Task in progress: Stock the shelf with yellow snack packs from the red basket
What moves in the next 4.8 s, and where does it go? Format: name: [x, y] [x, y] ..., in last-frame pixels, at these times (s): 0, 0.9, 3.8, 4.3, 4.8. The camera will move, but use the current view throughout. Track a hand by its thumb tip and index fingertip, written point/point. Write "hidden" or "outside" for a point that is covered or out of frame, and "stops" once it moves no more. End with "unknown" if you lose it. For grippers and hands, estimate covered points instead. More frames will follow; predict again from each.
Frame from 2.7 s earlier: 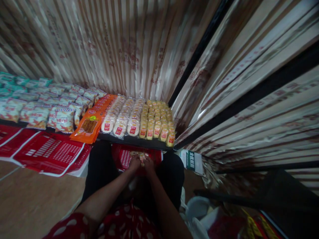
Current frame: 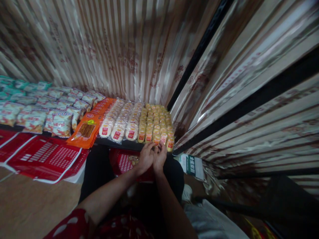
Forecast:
left hand: [152, 150]/[157, 145] [153, 150]/[157, 143] [137, 163]/[138, 164] [135, 161]/[137, 161] [133, 156]/[135, 158]

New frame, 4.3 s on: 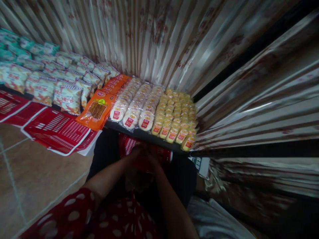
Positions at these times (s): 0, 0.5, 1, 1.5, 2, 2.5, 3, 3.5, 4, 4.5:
yellow snack pack: hidden [145, 148] [141, 152] [142, 151] [144, 156] [151, 154] [160, 150] [179, 148] [184, 143] [182, 143]
left hand: [144, 149]/[145, 150] [143, 145]/[145, 148] [142, 148]/[142, 148] [138, 153]/[139, 149] [143, 153]/[143, 152] [148, 155]/[148, 155] [157, 153]/[156, 151] [173, 154]/[177, 147] [178, 151]/[181, 142] [177, 149]/[181, 142]
right hand: [146, 150]/[144, 149] [145, 151]/[145, 150] [146, 155]/[144, 152] [144, 154]/[145, 146] [141, 159]/[143, 152] [148, 157]/[152, 151] [160, 156]/[162, 150] [177, 153]/[180, 149] [178, 150]/[183, 145] [177, 149]/[186, 143]

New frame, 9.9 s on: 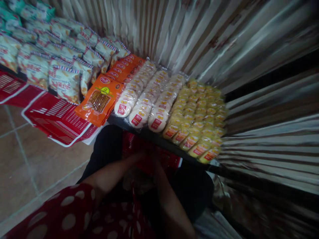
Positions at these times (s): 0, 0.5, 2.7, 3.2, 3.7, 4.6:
yellow snack pack: hidden hidden [139, 161] [148, 157] [148, 154] [158, 145]

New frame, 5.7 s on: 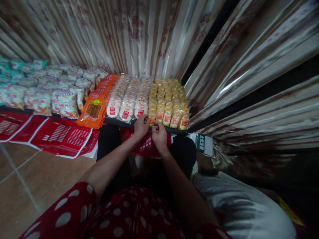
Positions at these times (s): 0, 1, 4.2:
yellow snack pack: [152, 121] [153, 122] [161, 133]
left hand: [148, 120]/[150, 117] [150, 123]/[148, 124] unknown

